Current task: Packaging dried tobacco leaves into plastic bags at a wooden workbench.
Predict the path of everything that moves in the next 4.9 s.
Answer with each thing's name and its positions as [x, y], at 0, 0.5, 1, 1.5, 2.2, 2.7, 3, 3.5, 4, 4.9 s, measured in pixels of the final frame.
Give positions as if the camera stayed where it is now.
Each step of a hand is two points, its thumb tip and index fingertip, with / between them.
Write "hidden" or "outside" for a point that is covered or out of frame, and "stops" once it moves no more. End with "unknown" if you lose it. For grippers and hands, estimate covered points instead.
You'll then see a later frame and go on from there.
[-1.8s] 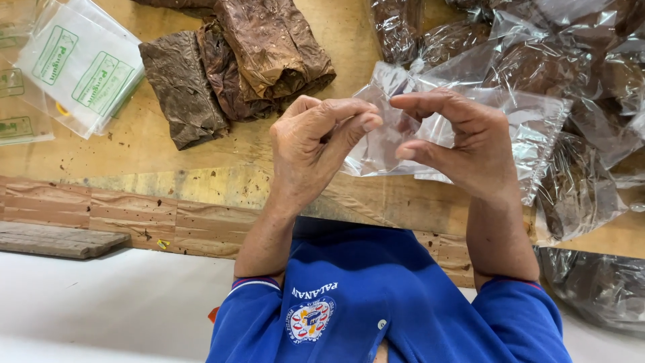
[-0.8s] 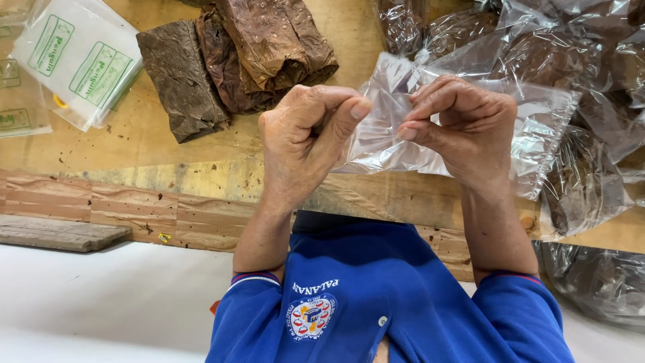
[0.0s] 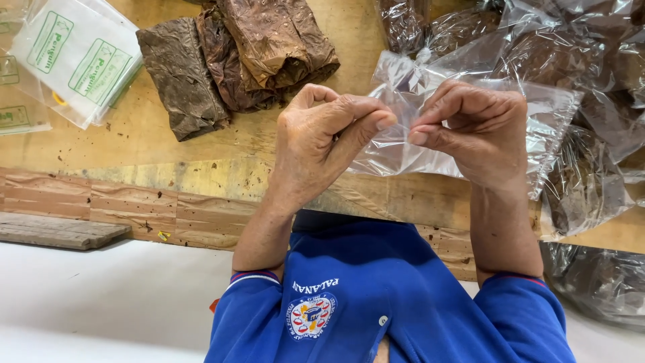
clear plastic bag: [391, 139] [398, 157] [385, 152] [375, 143] [428, 88] [400, 132] [478, 96] [433, 79] [321, 110] [340, 124]
folded brown tobacco leaf bundle: [267, 32] [267, 32] [267, 32] [267, 32] [267, 32] [267, 32] [267, 32] [250, 37] [254, 51] [217, 133]
left hand: [387, 123]/[385, 113] [387, 121]/[385, 115] [405, 163]/[394, 134] [373, 131]/[371, 123] [374, 126]/[366, 112] [355, 133]/[355, 109] [304, 82]/[278, 17] [254, 24]/[260, 14] [235, 72]/[247, 35] [227, 166]/[215, 152]
right hand: [409, 137]/[423, 125] [425, 147]/[419, 140] [413, 142]/[418, 130] [410, 136]/[413, 131] [430, 103]/[464, 112] [432, 134]/[437, 131] [534, 133]/[554, 124] [463, 102]/[474, 105] [344, 75]/[307, 81] [347, 135]/[362, 137]

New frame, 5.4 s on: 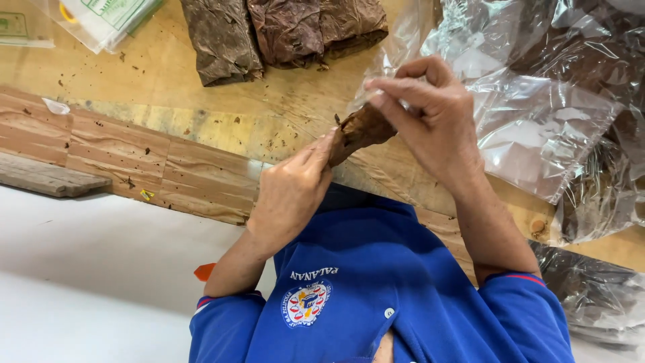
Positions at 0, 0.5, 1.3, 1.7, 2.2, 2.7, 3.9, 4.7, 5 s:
clear plastic bag: [393, 61] [361, 61] [376, 64] [413, 70] [428, 139] [432, 165] [432, 132] [461, 123] [464, 64]
folded brown tobacco leaf bundle: [365, 129] [341, 134] [369, 118] [402, 129] [415, 190] [429, 200] [421, 175] [457, 128] [465, 56]
left hand: [325, 165]/[335, 129] [321, 156]/[323, 135] [350, 145]/[347, 141] [377, 131]/[363, 101] [400, 185]/[399, 181] [402, 231]/[403, 225] [403, 187]/[403, 183] [400, 109]/[396, 112] [395, 67]/[392, 68]
right hand: [375, 98]/[373, 82] [397, 117]/[392, 100] [423, 118]/[450, 75] [420, 113]/[417, 106] [432, 178]/[425, 161] [438, 229]/[429, 207] [443, 181]/[432, 171] [528, 104]/[528, 158] [523, 61]/[527, 128]

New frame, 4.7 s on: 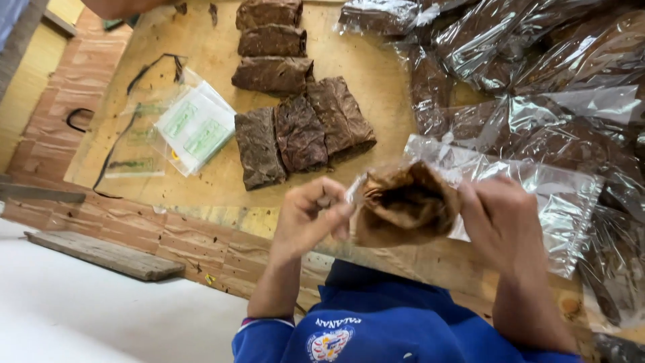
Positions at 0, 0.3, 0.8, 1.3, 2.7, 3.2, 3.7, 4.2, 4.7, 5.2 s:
clear plastic bag: [405, 202] [396, 163] [389, 177] [367, 200] [359, 102] [364, 114] [376, 136] [373, 146] [360, 171] [369, 160]
folded brown tobacco leaf bundle: [405, 206] [396, 158] [373, 176] [356, 190] [341, 148] [356, 144] [361, 168] [356, 169] [356, 178] [365, 181]
left hand: [352, 196]/[351, 198] [347, 170]/[346, 171] [360, 228]/[352, 153] [367, 195]/[356, 174] [330, 167]/[331, 163] [340, 171]/[336, 187] [344, 177]/[337, 187] [344, 192]/[344, 184] [336, 188]/[336, 174] [348, 198]/[325, 174]
right hand: [459, 184]/[479, 226] [444, 156]/[463, 202] [404, 157]/[426, 193] [354, 161]/[370, 172] [358, 186]/[373, 160] [362, 192]/[364, 191] [370, 208]/[371, 204] [357, 213]/[357, 211] [341, 242]/[339, 239] [402, 177]/[379, 167]

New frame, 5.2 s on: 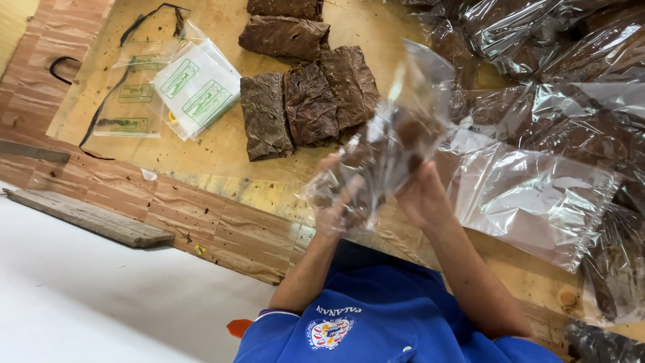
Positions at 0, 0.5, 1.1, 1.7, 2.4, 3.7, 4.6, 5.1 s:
clear plastic bag: [388, 141] [411, 145] [362, 113] [366, 106] [365, 116] [438, 161] [403, 142] [458, 107]
folded brown tobacco leaf bundle: [381, 163] [391, 168] [356, 133] [363, 130] [359, 137] [436, 172] [399, 149] [415, 125]
left hand: [362, 180]/[339, 153] [378, 180]/[356, 153] [342, 154]/[325, 151] [378, 171]/[349, 149] [365, 168]/[343, 156] [386, 227]/[420, 191] [364, 116]/[366, 110] [416, 94]/[396, 89]
right hand: [423, 162]/[398, 149] [410, 141]/[424, 122] [355, 202]/[392, 143] [360, 192]/[364, 187] [390, 190]/[398, 160] [467, 165]/[418, 131] [461, 100]/[464, 103] [522, 75]/[566, 136]

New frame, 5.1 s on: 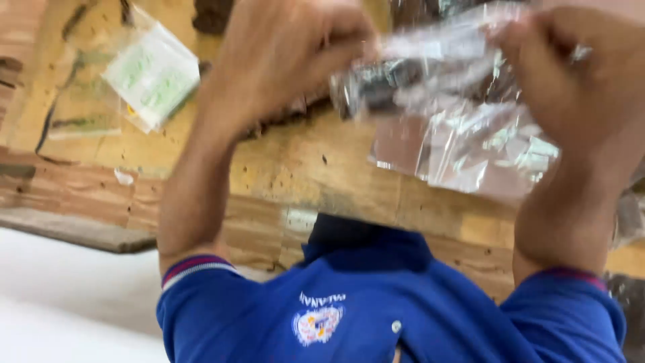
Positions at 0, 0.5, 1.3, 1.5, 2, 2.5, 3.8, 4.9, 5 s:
clear plastic bag: [418, 66] [395, 91] [368, 120] [374, 129] [375, 153] [399, 198] [425, 236] [389, 214] [394, 209]
folded brown tobacco leaf bundle: [378, 89] [369, 113] [360, 142] [346, 151] [374, 170] [383, 216] hidden [389, 201] [394, 203]

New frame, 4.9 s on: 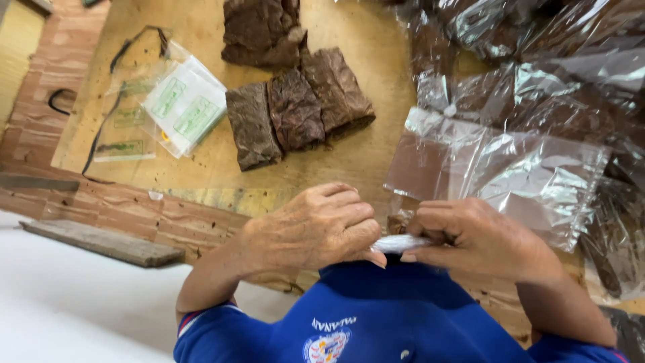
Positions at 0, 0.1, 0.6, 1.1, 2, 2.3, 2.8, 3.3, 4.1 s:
clear plastic bag: [401, 240] [406, 236] [426, 230] [369, 212] [408, 203] [410, 204] [433, 212] [438, 207] [469, 226]
folded brown tobacco leaf bundle: [401, 227] [406, 230] [430, 245] [360, 211] [406, 200] [407, 201] [409, 206] [414, 202] [406, 201]
left hand: [392, 262]/[363, 233] [400, 262]/[375, 229] [387, 220]/[366, 198] [410, 256]/[445, 253] [434, 230]/[429, 181] [436, 232]/[430, 182] [434, 233]/[428, 183] [436, 230]/[431, 182] [509, 219]/[494, 228]
right hand: [406, 255]/[418, 242] [403, 251]/[410, 237] [424, 235]/[427, 229] [476, 273]/[441, 278] [453, 217]/[454, 206] [460, 221]/[458, 207] [461, 253]/[471, 242] [475, 210]/[481, 211] [544, 303]/[582, 231]

